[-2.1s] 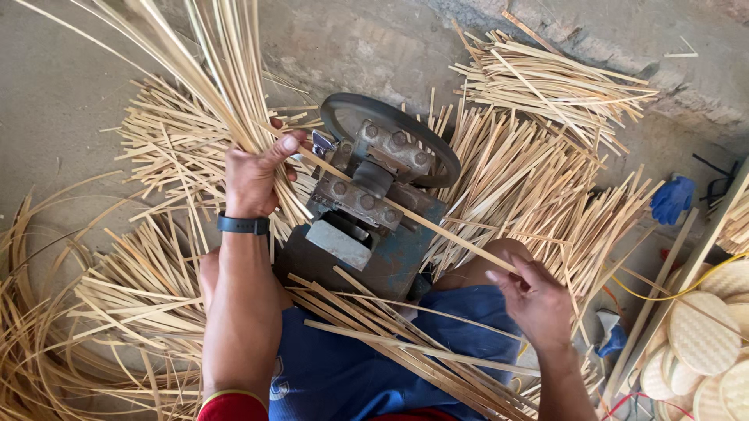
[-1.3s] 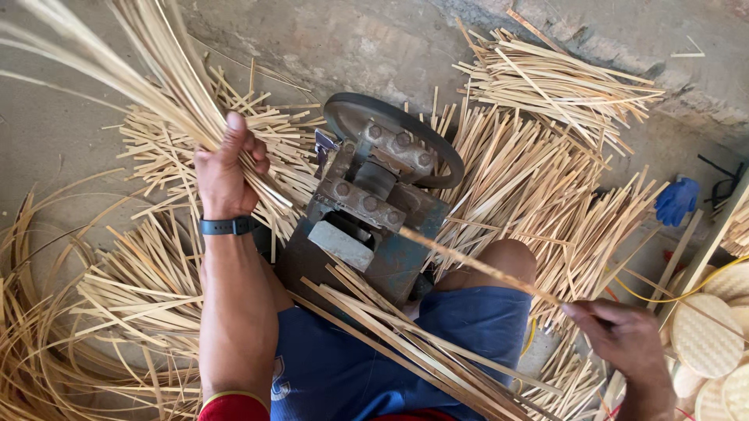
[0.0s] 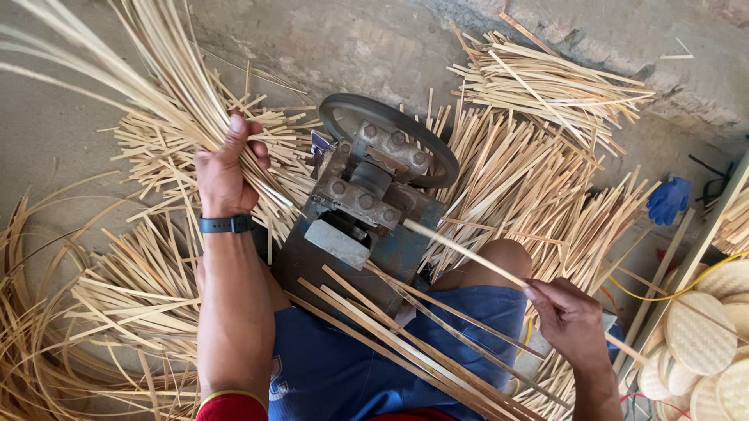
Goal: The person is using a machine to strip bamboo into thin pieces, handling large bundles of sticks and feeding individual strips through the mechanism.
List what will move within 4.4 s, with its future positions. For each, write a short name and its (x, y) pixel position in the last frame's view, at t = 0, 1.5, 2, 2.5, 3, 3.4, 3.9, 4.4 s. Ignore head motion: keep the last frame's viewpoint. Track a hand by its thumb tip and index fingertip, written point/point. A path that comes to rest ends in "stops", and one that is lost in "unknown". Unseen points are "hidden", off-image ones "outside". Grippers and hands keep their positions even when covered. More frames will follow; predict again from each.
bundle of thin bamboo strips: (181, 94) (211, 93) (234, 94) (203, 99) (216, 95) (239, 98) (216, 100) (183, 106)
narrow brown bamboo strip: (456, 313) (524, 266) (421, 222) (225, 116) hidden hidden hidden hidden
mottled pale bamboo strip: (470, 341) (470, 341) (470, 341) (492, 304) (513, 280) (480, 255) (244, 123) hidden
tan bamboo strip: hidden (414, 336) (414, 336) (414, 336) (414, 336) (414, 336) (412, 339) (497, 308)
cream bamboo strip: hidden (406, 344) (406, 344) (406, 344) (406, 344) (406, 344) (406, 344) (431, 305)
left hand: (236, 117)/(243, 121) (279, 131)/(263, 118) (295, 140)/(284, 123) (257, 122)/(255, 110) (276, 133)/(268, 122) (296, 141)/(277, 118) (277, 126)/(270, 114) (238, 118)/(240, 116)
right hand: (526, 291)/(524, 282) (532, 274)/(533, 271) (497, 263)/(506, 263) (503, 306)/(499, 300) (520, 274)/(521, 268) (485, 257)/(481, 252) (428, 353)/(430, 344) (480, 299)/(479, 293)

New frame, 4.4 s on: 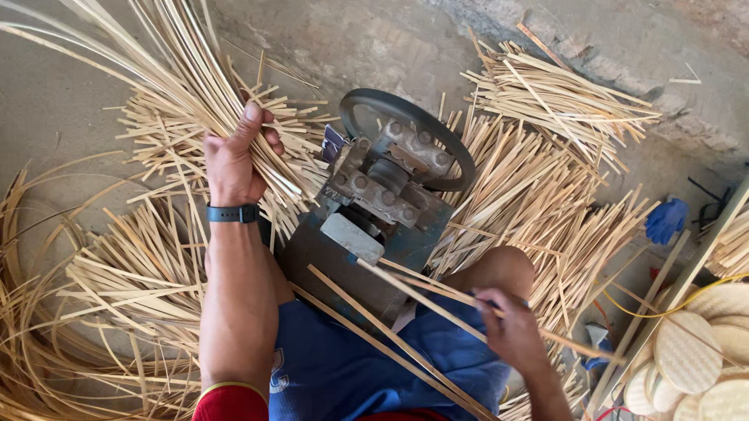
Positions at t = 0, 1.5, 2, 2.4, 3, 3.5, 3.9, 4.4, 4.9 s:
bundle of thin bamboo strips: (199, 91) (181, 79) (240, 83) (245, 98) (150, 77) (247, 83) (215, 68) (192, 74) (241, 78)
golden bamboo strip: (451, 295) (545, 295) (519, 269) (321, 155) hidden hidden hidden hidden hidden
cream bamboo strip: (433, 305) (462, 302) (462, 302) (462, 302) (549, 283) (287, 121) (240, 97) hidden hidden
golden bamboo strip: (400, 344) (400, 344) (400, 344) (400, 344) (400, 344) (400, 344) (443, 309) (516, 271) (420, 216)
left hand: (254, 107)/(255, 105) (234, 102)/(235, 106) (300, 129)/(281, 113) (305, 135)/(278, 127) (230, 111)/(212, 103) (305, 126)/(289, 108) (274, 107)/(265, 91) (268, 112)/(254, 97) (307, 128)/(292, 111)
right hand: (480, 303)/(479, 296) (507, 285)/(509, 273) (463, 247)/(467, 236) (456, 278)/(460, 261) (488, 258)/(491, 247) (451, 287)/(455, 277) (459, 326)/(454, 323) (517, 275)/(511, 272) (487, 260)/(492, 262)

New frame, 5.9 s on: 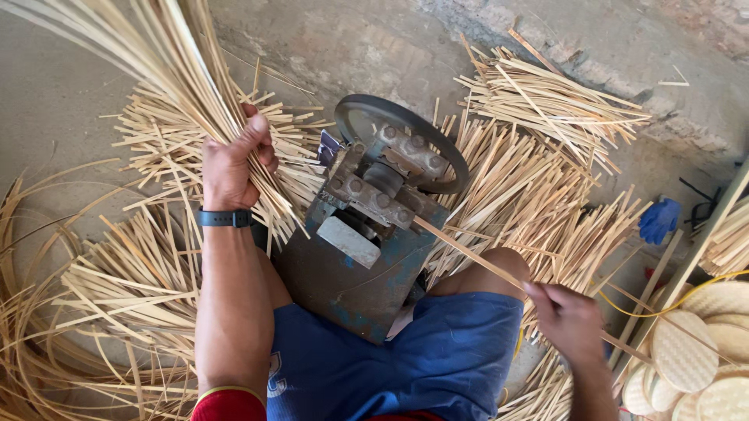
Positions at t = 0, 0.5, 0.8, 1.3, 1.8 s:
bundle of thin bamboo strips: (199, 84) (252, 83) (206, 103) (5, 310) (151, 292)
light brown bamboo strip: (530, 289) (276, 119) (234, 128) hidden hidden
left hand: (263, 120)/(253, 112) (308, 131)/(297, 115) (252, 123)/(251, 113) (138, 311)/(90, 322) (211, 298)/(141, 323)
right hand: (529, 286)/(532, 288) (475, 272)/(487, 282) (482, 290)/(491, 279) unknown

